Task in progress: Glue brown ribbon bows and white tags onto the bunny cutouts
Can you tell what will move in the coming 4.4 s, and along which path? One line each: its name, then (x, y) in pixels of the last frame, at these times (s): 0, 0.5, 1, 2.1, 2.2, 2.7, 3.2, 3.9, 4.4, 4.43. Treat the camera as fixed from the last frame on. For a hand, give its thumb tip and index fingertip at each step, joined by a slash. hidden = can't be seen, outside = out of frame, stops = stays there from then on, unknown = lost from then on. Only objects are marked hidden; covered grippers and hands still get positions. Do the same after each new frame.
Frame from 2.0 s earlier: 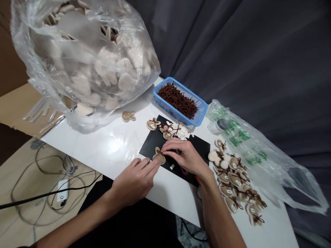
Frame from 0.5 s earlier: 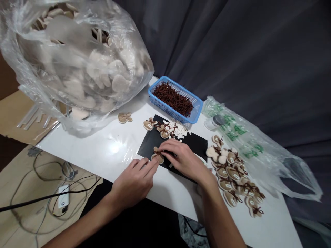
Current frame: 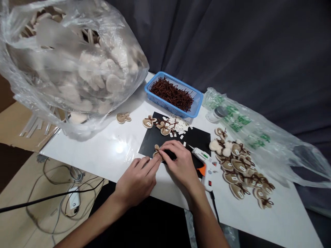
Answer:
left hand: (152, 172)/(162, 159) (152, 171)/(162, 158) (152, 171)/(163, 158) (153, 171)/(161, 158) (152, 172)/(162, 159) (152, 172)/(162, 159) (151, 172)/(162, 159) (151, 171)/(165, 158) (147, 157)/(152, 154) (148, 156)/(152, 154)
right hand: (162, 149)/(159, 153) (162, 149)/(160, 153) (163, 150)/(158, 153) (164, 151)/(159, 153) (164, 151)/(159, 152) (163, 152)/(159, 153) (171, 151)/(166, 150) (163, 154)/(163, 145) stops

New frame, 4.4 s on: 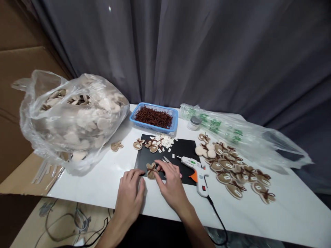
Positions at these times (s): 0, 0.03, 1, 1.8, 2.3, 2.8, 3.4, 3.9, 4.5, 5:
tan bunny cutout: (152, 170) (152, 170) (151, 169) (149, 173) (148, 175) (148, 176) (151, 173) (151, 173) (152, 172) (154, 172)
brown ribbon bow: (153, 170) (153, 170) (151, 171) (149, 176) (149, 177) (150, 178) (151, 176) (151, 174) (152, 171) (154, 173)
left hand: (142, 177)/(146, 174) (143, 176)/(147, 174) (149, 171)/(150, 172) (152, 175)/(154, 176) (153, 178)/(151, 176) (154, 179)/(153, 176) (156, 178)/(155, 174) (153, 176)/(151, 160) (151, 174)/(145, 168) (155, 174)/(150, 168)
right hand: (156, 170)/(153, 162) (156, 170)/(153, 162) (155, 173)/(156, 159) (153, 178)/(152, 175) (152, 180)/(154, 173) (154, 180)/(153, 175) (156, 179)/(155, 176) (155, 177)/(156, 167) (157, 173)/(156, 167) (158, 173)/(154, 174)

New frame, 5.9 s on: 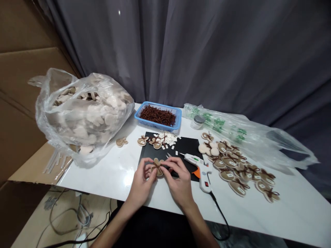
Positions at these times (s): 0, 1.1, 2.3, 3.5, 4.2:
tan bunny cutout: (158, 167) (156, 164) (153, 165) (153, 163) (153, 162)
brown ribbon bow: (158, 166) (156, 163) (154, 164) (154, 160) (154, 160)
white hot glue gun: (200, 167) (200, 167) (200, 167) (196, 161) (197, 161)
left hand: (158, 168)/(153, 163) (158, 168)/(153, 159) (158, 165)/(156, 155) (152, 181)/(157, 167) (153, 181)/(158, 166)
right hand: (164, 166)/(160, 164) (162, 167)/(158, 159) (158, 171)/(153, 164) (193, 167)/(192, 165) (192, 173)/(200, 158)

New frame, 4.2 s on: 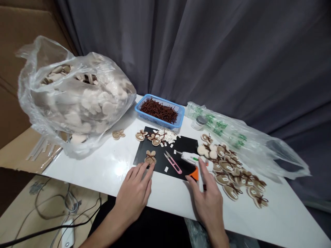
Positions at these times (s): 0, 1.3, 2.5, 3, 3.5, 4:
white hot glue gun: (197, 163) (175, 166) (177, 166) stops
right hand: (190, 174)/(199, 159) (176, 179)/(181, 160) (178, 179)/(182, 161) stops

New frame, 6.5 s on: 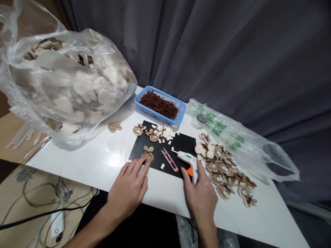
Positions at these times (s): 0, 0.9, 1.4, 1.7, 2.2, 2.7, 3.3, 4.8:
small white tag: hidden hidden hidden (163, 143) (165, 143) (150, 161) (150, 160) (150, 159)
right hand: (184, 167)/(196, 160) (162, 140)/(159, 141) (164, 143)/(161, 141) (164, 144)/(161, 145) (167, 143)/(166, 145) (151, 157)/(154, 162) stops

